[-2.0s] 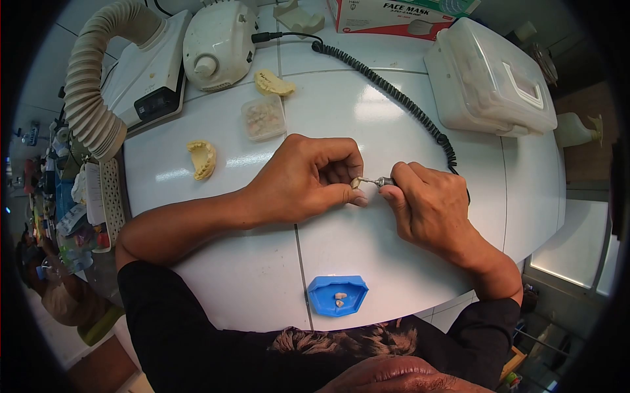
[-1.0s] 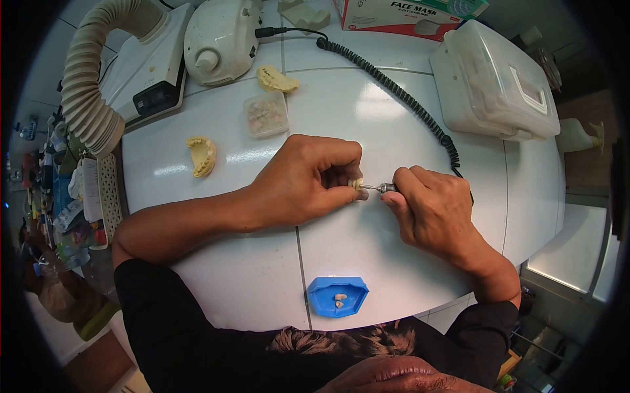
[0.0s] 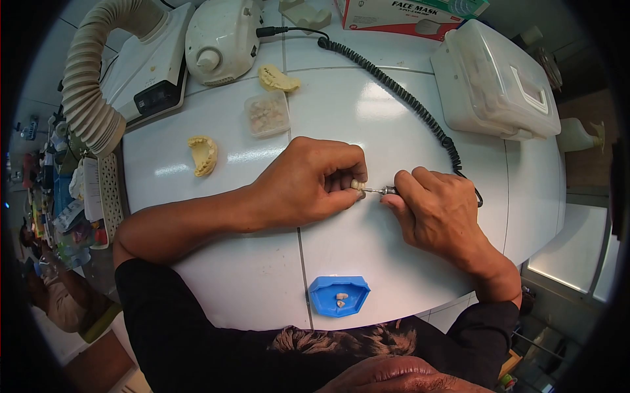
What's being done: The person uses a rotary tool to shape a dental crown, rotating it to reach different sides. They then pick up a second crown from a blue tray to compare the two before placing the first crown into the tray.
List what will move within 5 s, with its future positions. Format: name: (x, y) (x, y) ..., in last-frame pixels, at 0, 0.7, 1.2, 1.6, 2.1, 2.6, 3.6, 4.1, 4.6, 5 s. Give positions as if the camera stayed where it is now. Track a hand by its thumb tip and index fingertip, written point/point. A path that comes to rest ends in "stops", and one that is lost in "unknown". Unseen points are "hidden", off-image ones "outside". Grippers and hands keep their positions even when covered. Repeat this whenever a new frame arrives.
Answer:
ivory dental crown: (358, 185) (356, 185) (356, 185) (357, 188) (358, 186) (357, 186) (357, 182) (356, 184) (356, 174) (350, 150)
corded rotary tool handpiece: (390, 191) (389, 188) (388, 191) (390, 187) (391, 188) (391, 187) (392, 186) (391, 186) (396, 180) (383, 155)
left hand: (356, 196)/(355, 185) (356, 194)/(354, 185) (356, 197)/(353, 185) (356, 198)/(354, 184) (356, 198)/(352, 184) (360, 200)/(349, 184) (360, 196)/(348, 182) (358, 194)/(349, 182) (357, 188)/(350, 172) (348, 165)/(355, 145)
right hand: (383, 198)/(410, 197) (382, 198)/(408, 196) (381, 199)/(408, 197) (382, 198)/(409, 198) (381, 198)/(410, 196) (382, 197)/(409, 196) (384, 194)/(411, 195) (383, 194)/(410, 195) (391, 182)/(414, 188) (388, 157)/(413, 162)

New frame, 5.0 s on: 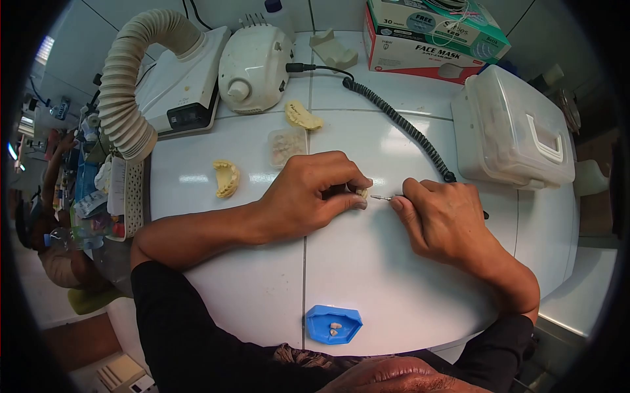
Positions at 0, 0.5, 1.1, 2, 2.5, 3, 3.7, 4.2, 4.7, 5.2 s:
ivory dental crown: (361, 193) (368, 202) (368, 209) stops
corded rotary tool handpiece: (392, 199) (401, 206) (397, 211) (396, 211) stops
left hand: (357, 206)/(366, 189) (356, 209)/(364, 196) (353, 213)/(362, 203) stops
right hand: (396, 203)/(420, 208) (401, 213)/(422, 208) (396, 217)/(417, 212) (396, 217)/(417, 212) (397, 220)/(415, 211) (396, 217)/(418, 212) (395, 218)/(417, 212) (394, 220)/(415, 213) stops

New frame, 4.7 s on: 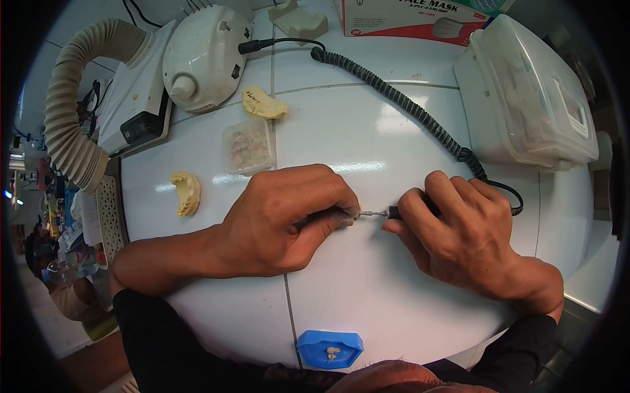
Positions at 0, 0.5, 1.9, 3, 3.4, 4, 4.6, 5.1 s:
left hand: (335, 223)/(346, 212) (335, 223)/(344, 213) (336, 225)/(330, 219) stops

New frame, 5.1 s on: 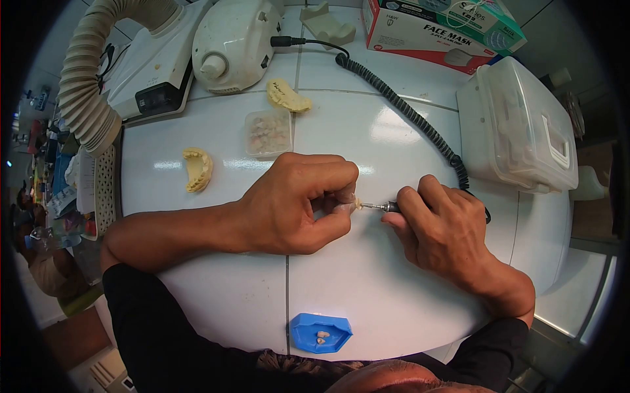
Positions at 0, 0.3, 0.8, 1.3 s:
left hand: (342, 211)/(339, 206) (341, 205)/(340, 198) (344, 210)/(347, 199) (343, 212)/(358, 198)

